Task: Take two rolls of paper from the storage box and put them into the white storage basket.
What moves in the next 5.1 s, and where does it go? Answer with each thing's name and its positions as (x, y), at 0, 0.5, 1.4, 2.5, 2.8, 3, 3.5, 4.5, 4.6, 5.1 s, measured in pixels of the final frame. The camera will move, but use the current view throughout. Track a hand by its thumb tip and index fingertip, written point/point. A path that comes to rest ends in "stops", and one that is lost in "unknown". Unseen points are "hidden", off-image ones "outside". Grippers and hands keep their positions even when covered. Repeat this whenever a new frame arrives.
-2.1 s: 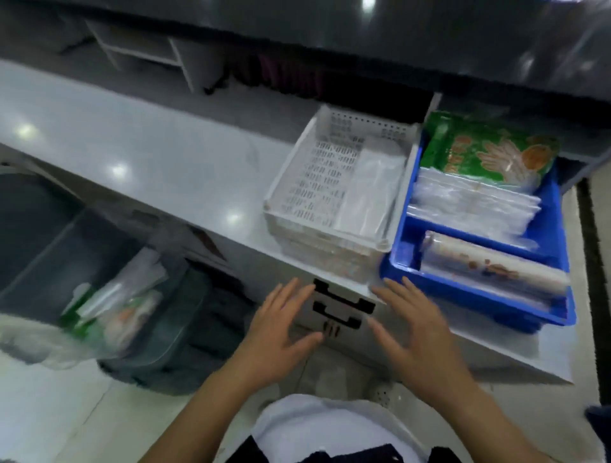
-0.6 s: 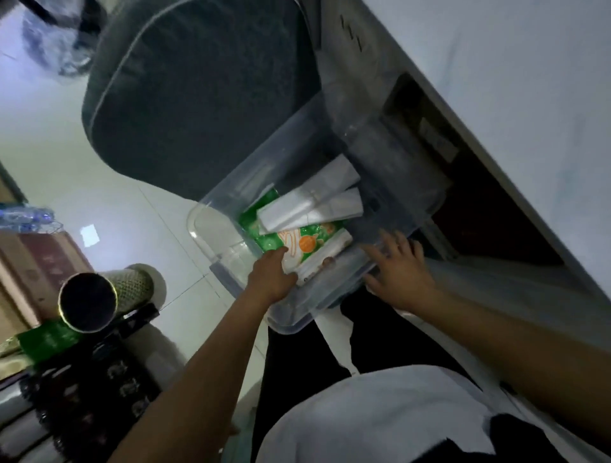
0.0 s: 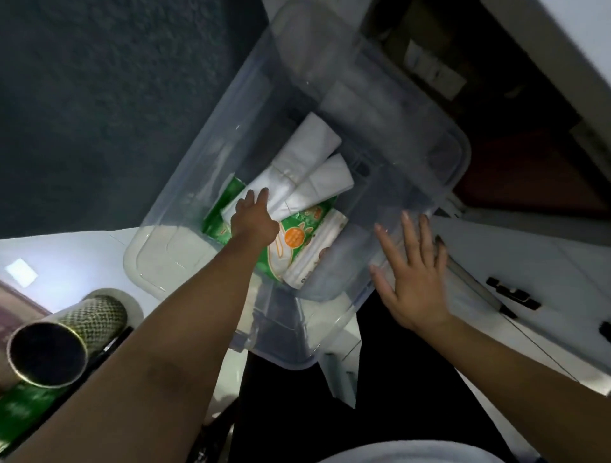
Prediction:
white rubber-banded paper roll: (285, 169) (286, 175) (286, 179) hidden outside outside outside (191, 326) (191, 324) (205, 362)
white rubber-banded paper roll: (311, 189) (311, 189) (311, 189) (311, 189) (311, 189) (311, 189) (299, 194) (276, 205) (276, 205) (275, 216)
left hand: (273, 223)/(262, 187) (271, 226)/(267, 188) (261, 220)/(265, 211) unknown

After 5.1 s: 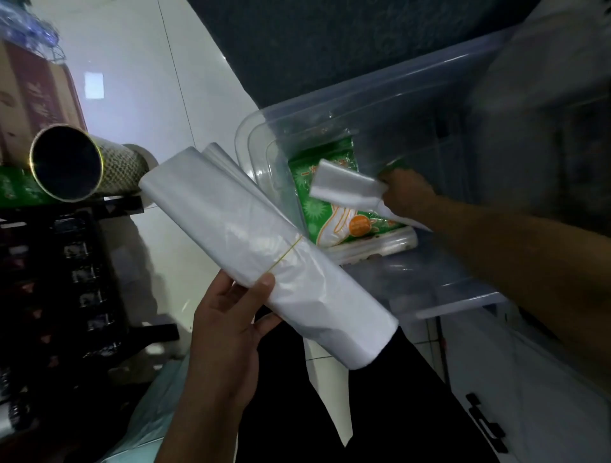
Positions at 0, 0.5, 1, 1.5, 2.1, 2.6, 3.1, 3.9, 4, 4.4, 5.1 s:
white rubber-banded paper roll: (272, 256) (172, 314) hidden hidden outside outside hidden outside outside outside outside
white rubber-banded paper roll: (367, 194) (463, 203) hidden hidden outside outside hidden hidden hidden hidden hidden
left hand: (270, 279)/(268, 256) (152, 346)/(151, 303) unknown
right hand: (390, 193)/(382, 185) (498, 225)/(488, 224) unknown

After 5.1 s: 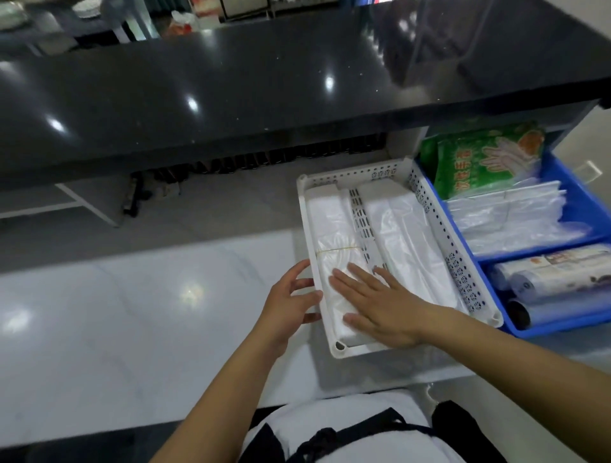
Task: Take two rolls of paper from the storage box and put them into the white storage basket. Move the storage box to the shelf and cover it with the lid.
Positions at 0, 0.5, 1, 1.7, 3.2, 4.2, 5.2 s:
left hand: (323, 289)/(314, 258) (345, 237)/(343, 211) (340, 227)/(337, 203) (343, 287)/(334, 258) outside outside outside
right hand: (345, 313)/(333, 275) (348, 342)/(343, 293) (348, 336)/(342, 296) (385, 323)/(371, 294) outside (99, 458)/(142, 412) outside

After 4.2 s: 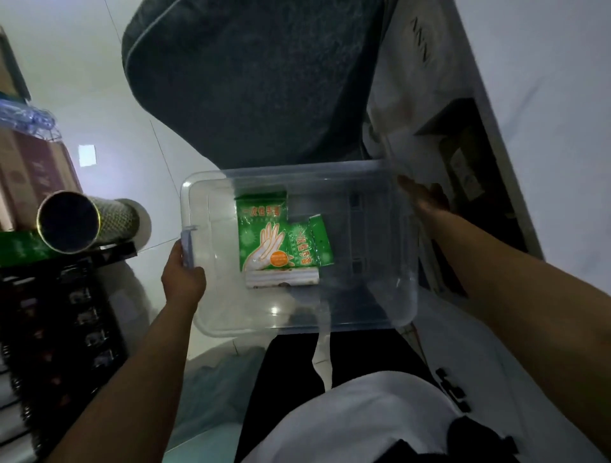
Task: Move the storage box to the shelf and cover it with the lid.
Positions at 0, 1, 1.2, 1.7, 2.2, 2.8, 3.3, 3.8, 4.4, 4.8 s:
clear plastic storage box: (301, 248) (303, 259) (306, 274) (334, 363) outside outside outside outside outside outside
left hand: (196, 273)/(187, 243) (185, 271)/(197, 283) (187, 283)/(201, 289) (248, 297)/(251, 296) outside outside outside outside outside outside
right hand: (399, 174)/(427, 185) (419, 214)/(410, 233) (429, 261)/(422, 278) outside outside outside outside outside outside outside

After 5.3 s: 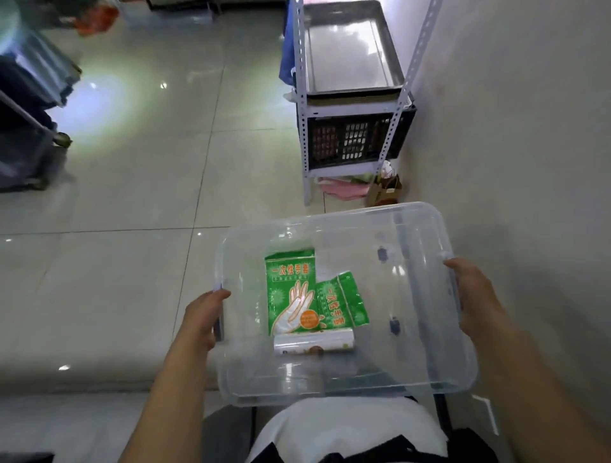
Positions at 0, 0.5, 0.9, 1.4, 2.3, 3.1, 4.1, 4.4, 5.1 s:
clear plastic storage box: (342, 307) (230, 165) (184, 97) (196, 25) (231, 38) (261, 92) (256, 94) stops
clear plastic box lid: hidden hidden hidden hidden (308, 78) (308, 78) (301, 80) (280, 68) (266, 97)
left hand: (231, 294)/(228, 295) (140, 203)/(135, 204) (114, 130)/(112, 134) (141, 35)/(138, 30) (225, 22)/(232, 23) (267, 73)/(272, 74) (285, 74)/(286, 73) (266, 58)/(267, 56) (274, 60)/(280, 55)
right hand: (440, 259)/(437, 265) (283, 105)/(281, 115) (228, 40)/(234, 51) (253, 7)/(256, 17) (250, 55)/(251, 62) (267, 117)/(269, 119) (294, 110)/(296, 109) (278, 95)/(281, 91) (287, 96)/(295, 96)

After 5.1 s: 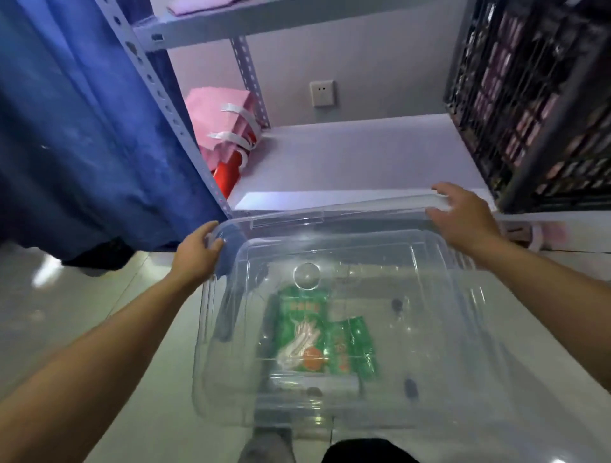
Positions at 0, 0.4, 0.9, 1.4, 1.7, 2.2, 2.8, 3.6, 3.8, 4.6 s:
clear plastic storage box: (334, 344) (334, 344) (334, 344) (334, 344) (334, 344) (334, 344) (331, 334) (340, 335) (335, 304) (371, 136)
clear plastic box lid: (339, 305) (334, 316) (335, 310) (332, 310) (332, 312) (335, 313) (331, 312) (337, 292) (331, 271) (371, 90)
left hand: (225, 243)/(215, 224) (243, 277)/(236, 277) (244, 293)/(232, 271) (238, 297)/(230, 296) (237, 297)/(229, 294) (239, 296)/(231, 291) (237, 301)/(231, 296) (194, 337)/(210, 330) unknown
right hand: (426, 213)/(431, 192) (454, 309)/(456, 289) (441, 311)/(481, 283) (437, 306)/(455, 303) (442, 309)/(466, 308) (453, 315)/(463, 314) (451, 320)/(467, 325) (502, 335)/(478, 317) (539, 316)/(504, 288) (535, 172)/(570, 97)

